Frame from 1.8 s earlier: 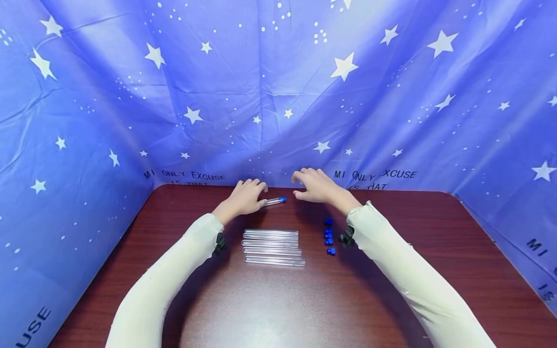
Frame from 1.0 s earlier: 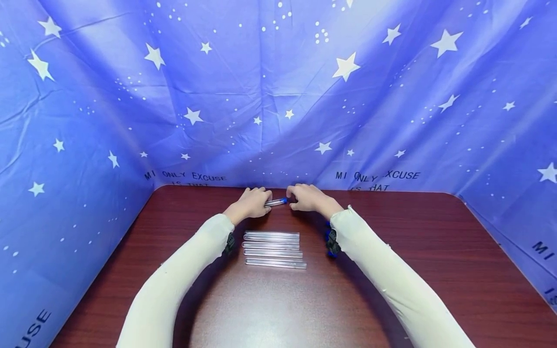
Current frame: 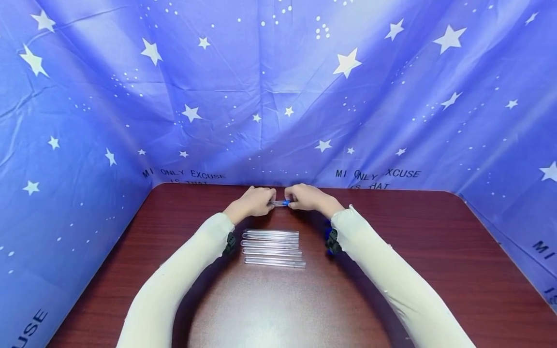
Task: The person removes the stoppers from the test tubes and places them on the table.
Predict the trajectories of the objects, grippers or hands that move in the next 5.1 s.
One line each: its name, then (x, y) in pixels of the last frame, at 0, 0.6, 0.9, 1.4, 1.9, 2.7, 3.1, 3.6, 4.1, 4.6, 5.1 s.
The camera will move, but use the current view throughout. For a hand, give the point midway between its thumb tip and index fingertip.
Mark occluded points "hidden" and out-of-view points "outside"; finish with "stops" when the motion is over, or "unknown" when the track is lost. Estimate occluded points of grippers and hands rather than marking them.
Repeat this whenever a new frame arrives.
clear test tube: (266, 204) (272, 193) (276, 191) (282, 191) (283, 194) (281, 198) (278, 192) (275, 188) stops
blue stopper: (286, 203) (297, 192) (308, 193) (316, 200) (318, 203) (315, 204) (312, 200) (310, 197) (308, 196) stops
left hand: (279, 206) (297, 195) (307, 193) (315, 197) (315, 200) (311, 201) (306, 195) (304, 194) (301, 192) (300, 188) (306, 189)
right hand: (297, 205) (309, 195) (320, 196) (326, 204) (328, 208) (324, 209) (322, 203) (321, 200) (319, 198) (316, 190) (319, 190)

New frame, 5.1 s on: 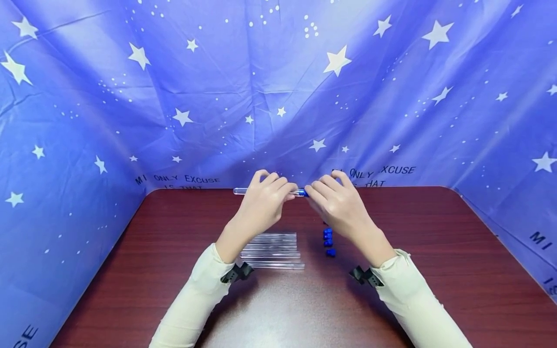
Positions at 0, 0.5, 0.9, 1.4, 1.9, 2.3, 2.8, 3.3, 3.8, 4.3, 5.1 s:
blue stopper: (304, 192) (306, 194) (306, 195) (307, 200) (310, 203) (312, 204) (309, 200) stops
left hand: (302, 190) (303, 193) (303, 195) (306, 197) (308, 200) (311, 200) (306, 198) (300, 197) (303, 195) (306, 200) (307, 193)
right hand: (314, 190) (315, 193) (315, 195) (317, 202) (320, 205) (322, 209) (318, 205) (315, 201) (318, 199) (319, 204) (317, 205)

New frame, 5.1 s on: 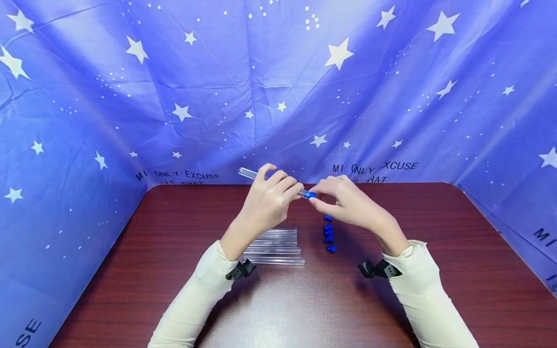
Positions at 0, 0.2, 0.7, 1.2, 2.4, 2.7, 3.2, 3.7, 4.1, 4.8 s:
left hand: (308, 189) (305, 187) (294, 187) (296, 186) (300, 184) (302, 184) stops
right hand: (318, 201) (317, 199) (315, 195) (311, 192) (313, 189) (315, 189) stops

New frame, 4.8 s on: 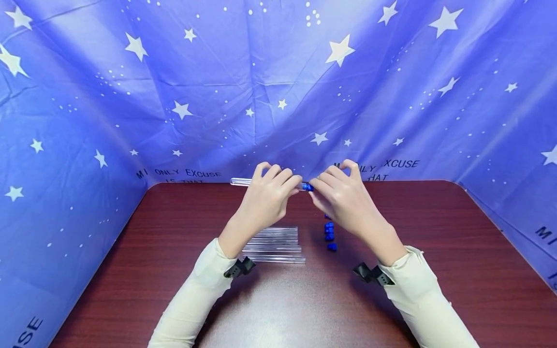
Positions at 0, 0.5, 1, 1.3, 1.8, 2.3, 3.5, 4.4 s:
clear test tube: (268, 184) (268, 182) (269, 182) (270, 183) (270, 186) (276, 193) (278, 210) (278, 210)
blue stopper: (307, 187) (308, 186) (309, 185) (310, 184) (312, 184) (316, 190) (317, 209) (318, 213)
left hand: (306, 183) (306, 182) (306, 182) (307, 182) (309, 184) (309, 190) (308, 207) (309, 211)
right hand: (319, 187) (319, 187) (319, 186) (319, 185) (321, 185) (325, 192) (327, 210) (328, 215)

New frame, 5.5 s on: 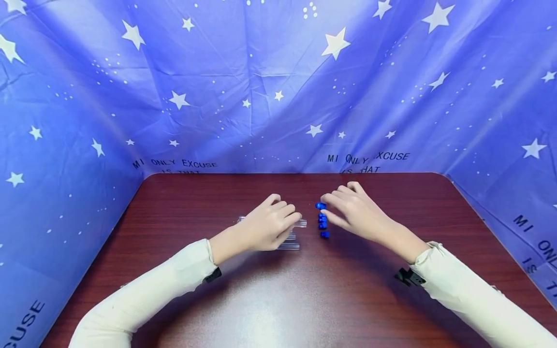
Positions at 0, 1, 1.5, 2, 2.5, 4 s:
clear test tube: (272, 221) (271, 251) stops
blue stopper: (320, 206) (323, 230) (325, 237) stops
left hand: (302, 223) (299, 254) stops
right hand: (329, 208) (333, 231) (336, 238) stops

